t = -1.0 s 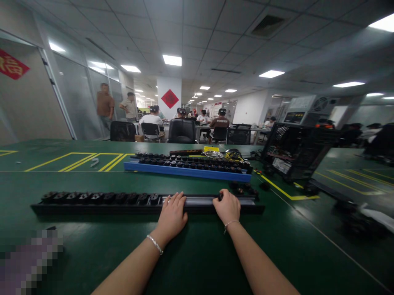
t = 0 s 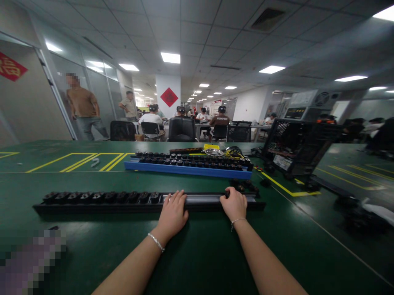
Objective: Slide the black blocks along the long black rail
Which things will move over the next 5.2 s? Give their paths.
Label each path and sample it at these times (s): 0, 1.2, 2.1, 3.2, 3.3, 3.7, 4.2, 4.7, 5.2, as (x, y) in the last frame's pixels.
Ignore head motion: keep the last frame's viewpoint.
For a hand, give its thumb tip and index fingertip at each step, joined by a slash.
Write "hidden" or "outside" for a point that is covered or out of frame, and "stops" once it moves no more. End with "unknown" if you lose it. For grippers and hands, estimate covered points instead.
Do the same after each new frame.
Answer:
black plastic block: (227, 194) (235, 194) (241, 194) (246, 194) (247, 194) (249, 194) (252, 193) (257, 193) (259, 194)
right hand: (226, 196)/(225, 192) (233, 197)/(232, 192) (237, 197)/(237, 192) (244, 196)/(244, 191) (245, 196)/(245, 191) (246, 197)/(246, 191) (249, 196)/(251, 190) (254, 196)/(257, 190) (256, 195)/(260, 190)

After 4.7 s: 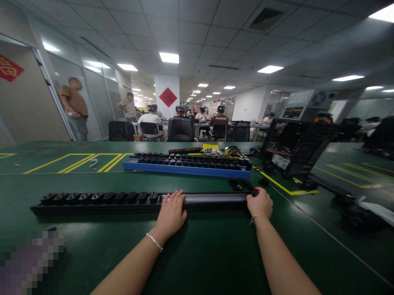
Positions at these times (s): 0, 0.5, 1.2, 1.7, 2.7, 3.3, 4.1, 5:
black plastic block: (255, 193) (257, 193) (260, 194) (262, 194) (276, 202) (280, 207) stops
left hand: (184, 209)/(187, 196) (183, 209)/(186, 196) (183, 209)/(186, 196) (184, 209)/(186, 196) (184, 210)/(186, 203) (186, 209)/(186, 198) (150, 200)/(154, 194) (154, 197)/(158, 191)
right hand: (252, 195)/(256, 189) (254, 194)/(258, 189) (255, 195)/(260, 191) (258, 194)/(262, 190) (272, 203)/(276, 197) (239, 189)/(241, 178) (216, 195)/(212, 191) (216, 195)/(212, 192)

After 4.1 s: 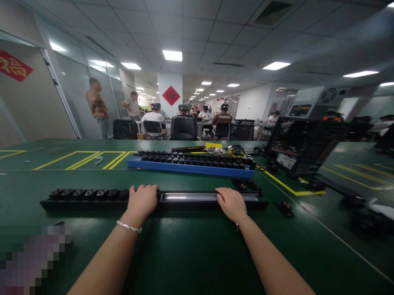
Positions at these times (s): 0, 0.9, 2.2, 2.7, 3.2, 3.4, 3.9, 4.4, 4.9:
black plastic block: (156, 195) (161, 195) (168, 195) (170, 195) (173, 195) (175, 195) (175, 195) (181, 195) (184, 195)
left hand: (153, 197)/(158, 192) (157, 195)/(161, 189) (166, 195)/(170, 191) (169, 197)/(168, 194) (171, 198)/(170, 194) (172, 198)/(171, 194) (172, 198)/(172, 193) (177, 201)/(178, 193) (181, 205)/(181, 189)

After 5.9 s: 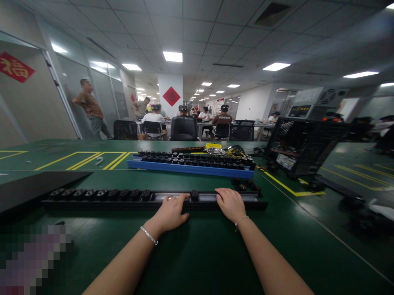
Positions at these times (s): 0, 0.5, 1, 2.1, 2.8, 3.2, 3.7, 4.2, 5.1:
black plastic block: (195, 195) (196, 195) (198, 195) (203, 195) (205, 195) (206, 195) (208, 195) (214, 195) (226, 193)
right hand: (218, 194)/(215, 191) (219, 195)/(215, 191) (218, 194)/(215, 191) (202, 196)/(200, 191) (205, 197)/(203, 192) (206, 197)/(204, 192) (207, 197)/(206, 193) (214, 196)/(212, 189) (226, 196)/(223, 192)

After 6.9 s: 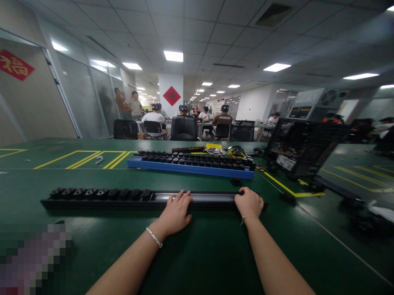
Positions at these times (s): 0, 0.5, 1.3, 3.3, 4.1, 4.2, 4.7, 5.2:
black plastic block: (242, 193) (246, 192) (253, 193) (278, 205) stops
left hand: (188, 217)/(193, 202) (188, 217)/(193, 202) (188, 216)/(193, 202) (188, 216)/(192, 202) (158, 190)/(155, 187) (151, 191)/(145, 189) (148, 196)/(145, 195) (151, 196)/(149, 196)
right hand: (241, 197)/(238, 192) (245, 196)/(243, 192) (250, 195)/(250, 191) (276, 205)/(277, 198) (227, 193)/(223, 192) stops

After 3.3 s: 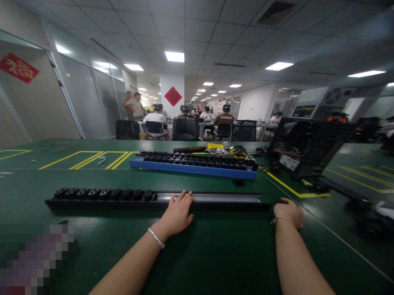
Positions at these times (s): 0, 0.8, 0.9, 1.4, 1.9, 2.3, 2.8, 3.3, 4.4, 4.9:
black plastic block: (149, 195) (150, 196) (151, 196) (152, 197) (155, 197) (159, 197) (163, 196) (166, 196) (175, 196) (182, 196)
left hand: (190, 216)/(195, 203) (160, 191)/(157, 187) (153, 191)/(147, 189) (150, 196)/(148, 195) (153, 196)/(151, 197) (157, 197)/(154, 197) (161, 196)/(158, 197) (166, 197)/(162, 197) (169, 198)/(173, 193) (172, 199)/(178, 194)
right hand: (280, 206)/(281, 199) (229, 194)/(225, 192) stops

